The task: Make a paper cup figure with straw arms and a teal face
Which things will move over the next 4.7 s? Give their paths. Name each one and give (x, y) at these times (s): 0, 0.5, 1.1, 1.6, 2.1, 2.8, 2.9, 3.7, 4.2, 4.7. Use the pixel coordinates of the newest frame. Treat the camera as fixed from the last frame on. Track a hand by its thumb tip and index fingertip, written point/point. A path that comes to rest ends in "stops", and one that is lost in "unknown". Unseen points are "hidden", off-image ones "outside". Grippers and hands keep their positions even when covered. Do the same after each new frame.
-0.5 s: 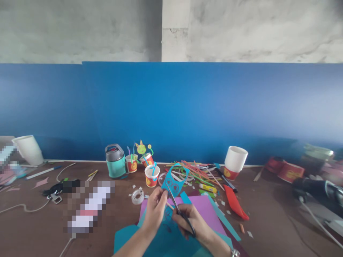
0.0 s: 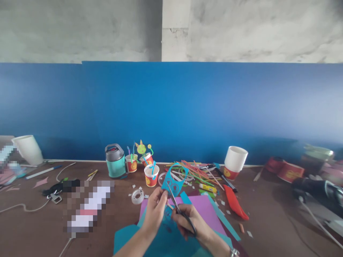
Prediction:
teal paper piece with drawn circles: (174, 183) (174, 183) (174, 183) (175, 184) (177, 187) (178, 188) (178, 188) (179, 188) (180, 190) (180, 192)

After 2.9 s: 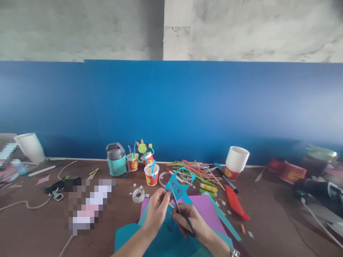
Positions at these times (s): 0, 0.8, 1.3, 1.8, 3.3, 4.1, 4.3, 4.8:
teal paper piece with drawn circles: (178, 187) (179, 188) (181, 189) (181, 191) (183, 198) (184, 198) (184, 198) (181, 194)
left hand: (170, 192)/(168, 202) (171, 194)/(169, 202) (172, 193)/(167, 202) (172, 194)/(167, 203) (170, 197)/(165, 204) (173, 200)/(167, 208) (172, 199)/(166, 206) (170, 193)/(167, 196)

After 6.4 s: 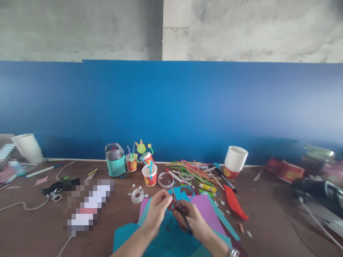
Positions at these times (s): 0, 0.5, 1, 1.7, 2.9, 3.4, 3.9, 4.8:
black-handled scissors: (180, 208) (180, 208) (179, 209) (179, 209) (182, 202) (179, 205) stops
teal paper piece with drawn circles: (180, 193) (180, 193) (180, 193) (180, 193) (180, 193) (175, 193) (175, 199) (170, 190)
tiny teal paper cutout: (173, 196) (171, 195) (169, 192) (167, 191) (166, 198) hidden hidden hidden
left hand: (173, 196)/(170, 203) (171, 194)/(169, 200) (170, 192)/(167, 199) (168, 190)/(166, 197) (169, 200)/(171, 199) (161, 186)/(170, 203) (170, 198)/(170, 202) (168, 190)/(168, 201)
right hand: (169, 212)/(175, 214) (170, 211)/(175, 214) (170, 213)/(175, 217) (170, 213)/(175, 217) (191, 215)/(183, 199) (191, 210)/(179, 197) (190, 210)/(180, 195) (171, 210)/(172, 211)

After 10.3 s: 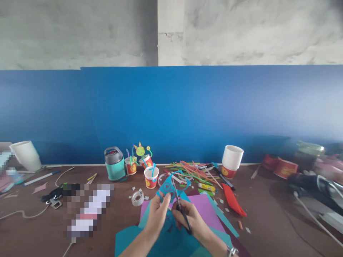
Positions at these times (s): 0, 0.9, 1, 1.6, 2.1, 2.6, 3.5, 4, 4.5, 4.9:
black-handled scissors: (179, 206) (179, 206) (178, 206) (179, 206) (184, 201) (190, 195) (179, 208) stops
teal paper piece with drawn circles: (168, 187) (167, 188) (166, 188) (167, 189) (169, 192) (176, 191) (170, 189) stops
left hand: (171, 193)/(168, 205) (171, 193)/(174, 196) (170, 193)/(173, 194) (171, 196)/(173, 202) (174, 197)/(176, 201) (176, 198)/(177, 201) (169, 195)/(170, 194) stops
right hand: (170, 210)/(173, 214) (169, 210)/(174, 216) (170, 209)/(175, 217) (170, 209)/(173, 215) (175, 201)/(176, 204) (181, 195)/(183, 201) (169, 212)/(174, 219) stops

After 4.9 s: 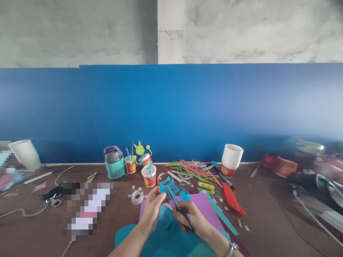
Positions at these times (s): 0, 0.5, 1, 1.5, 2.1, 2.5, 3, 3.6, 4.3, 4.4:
black-handled scissors: (178, 208) (178, 208) (185, 200) (178, 207) stops
teal paper piece with drawn circles: (170, 188) (169, 188) (176, 194) (166, 185) (171, 189) (171, 188) (172, 189) stops
left hand: (167, 192)/(168, 192) (167, 192)/(167, 193) (176, 199)/(173, 202) (167, 190)/(163, 195) (172, 196)/(166, 201) (172, 195)/(166, 201) stops
right hand: (169, 213)/(175, 219) (168, 212)/(174, 218) (176, 199)/(178, 205) (168, 210)/(173, 213) stops

